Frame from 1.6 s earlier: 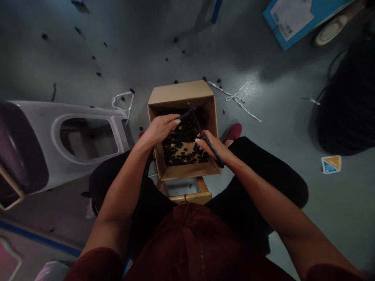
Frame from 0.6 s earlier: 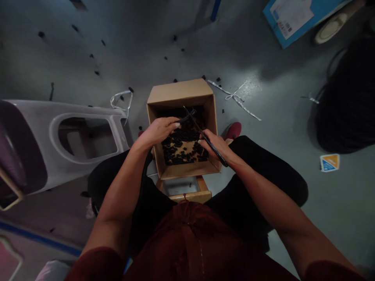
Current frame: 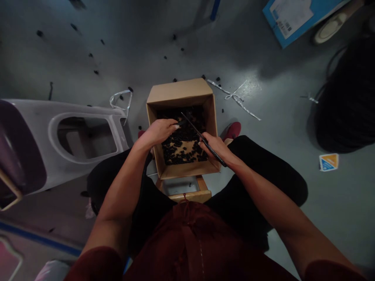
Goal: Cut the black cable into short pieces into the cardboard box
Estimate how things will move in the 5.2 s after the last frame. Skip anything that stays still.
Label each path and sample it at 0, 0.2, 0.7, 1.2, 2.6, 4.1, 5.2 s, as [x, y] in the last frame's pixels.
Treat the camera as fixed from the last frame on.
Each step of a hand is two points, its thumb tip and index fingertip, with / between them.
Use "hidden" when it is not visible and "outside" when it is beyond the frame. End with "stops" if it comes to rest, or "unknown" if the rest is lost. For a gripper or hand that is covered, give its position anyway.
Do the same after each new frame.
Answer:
large black scissors: [203, 138] [203, 138] [207, 133] [204, 137] [203, 139] [198, 145] [216, 121]
black corrugated cable: [179, 123] [179, 123] [178, 117] [180, 116] [186, 123] hidden [170, 162]
left hand: [177, 126]/[179, 128] [177, 127]/[178, 129] [176, 121]/[178, 126] [180, 120]/[183, 122] [184, 127]/[186, 129] unknown
right hand: [201, 144]/[200, 142] [201, 145]/[200, 143] [201, 139]/[201, 135] [197, 143]/[197, 137] [197, 144]/[197, 140] [197, 149]/[198, 147] [204, 130]/[208, 124]

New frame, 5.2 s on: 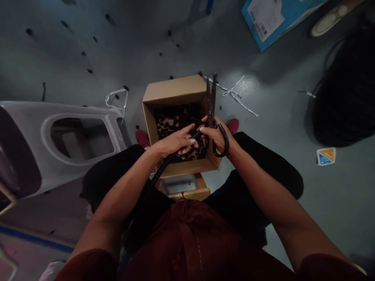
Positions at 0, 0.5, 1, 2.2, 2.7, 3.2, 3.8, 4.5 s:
large black scissors: [212, 119] [220, 115] [207, 125] [200, 134] [199, 138] [198, 142] [203, 135] [202, 209]
black corrugated cable: [167, 161] [195, 133] [178, 118] [179, 119] [180, 124] [179, 129] [179, 132] [173, 221]
left hand: [197, 140]/[196, 124] [194, 136]/[195, 135] [179, 121]/[184, 117] [180, 124]/[185, 121] [179, 127]/[183, 127] [178, 133]/[182, 134] [178, 134]/[180, 136] [173, 246]/[178, 216]
right hand: [200, 128]/[204, 121] [206, 124]/[211, 116] [198, 130]/[201, 127] [193, 142]/[194, 135] [194, 142]/[196, 143] [195, 147]/[196, 148] [195, 139]/[201, 142] [187, 225]/[191, 199]

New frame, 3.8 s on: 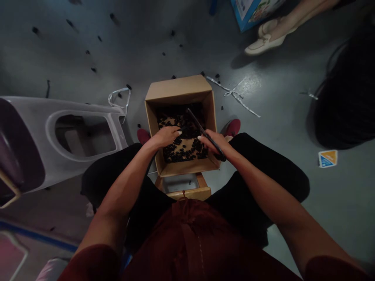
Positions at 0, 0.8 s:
large black scissors: [205, 133] [204, 205]
black corrugated cable: [182, 130] [175, 216]
left hand: [180, 132]/[182, 134] [175, 242]/[180, 212]
right hand: [198, 137]/[203, 140] [189, 221]/[193, 195]

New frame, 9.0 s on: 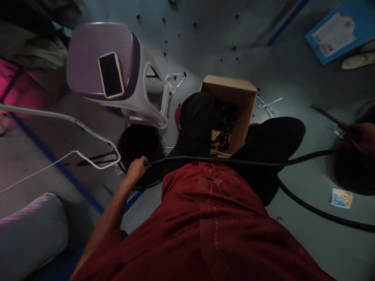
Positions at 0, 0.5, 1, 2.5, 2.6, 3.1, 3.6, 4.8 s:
large black scissors: hidden [360, 142] hidden [266, 163] [266, 160] [238, 146] [237, 149] [267, 165]
black corrugated cable: [234, 162] [220, 168] [246, 115] [223, 107] [217, 114] [188, 140] [181, 135] [217, 182]
left hand: [150, 164]/[148, 163] [165, 160]/[167, 158] [152, 157]/[150, 157] [184, 111]/[179, 104] [176, 109]/[172, 106] [153, 152]/[151, 148] [213, 154]/[215, 144] [216, 183]/[216, 169]

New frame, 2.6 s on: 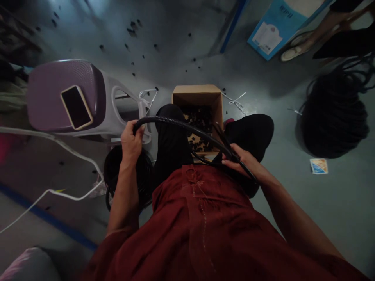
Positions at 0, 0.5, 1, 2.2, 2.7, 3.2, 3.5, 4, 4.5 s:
large black scissors: [233, 155] [210, 147] [206, 151] [238, 157] [276, 128] [259, 123] [261, 122] [232, 131] [238, 122]
black corrugated cable: [182, 124] [166, 152] [154, 150] [197, 186] [218, 181] [226, 158] [205, 155] [207, 148] [207, 155]
left hand: [144, 128]/[141, 125] [136, 172]/[133, 167] [188, 161]/[188, 150] [189, 189]/[189, 175] [218, 160]/[218, 154] [205, 166]/[220, 157] [177, 166]/[186, 159] [208, 156]/[212, 145] [196, 165]/[198, 164]
right hand: [224, 161]/[223, 151] [206, 156]/[202, 144] [201, 163]/[198, 152] [227, 169]/[231, 158] [245, 139]/[262, 125] [246, 128]/[254, 118] [244, 128]/[251, 120] [215, 139]/[223, 129] [226, 127]/[230, 118]

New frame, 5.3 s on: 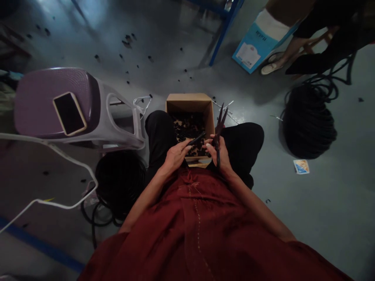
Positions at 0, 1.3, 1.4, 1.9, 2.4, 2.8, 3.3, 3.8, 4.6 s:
large black scissors: [217, 137] [207, 156] [208, 156] [209, 152] [209, 154] [210, 154] [209, 153] stops
left hand: [190, 147]/[193, 141] [193, 139]/[195, 135] stops
right hand: [207, 146]/[211, 137] [201, 155]/[200, 148] [201, 154]/[201, 148] [202, 153]/[201, 147] [201, 153]/[200, 147] [204, 155]/[201, 149] stops

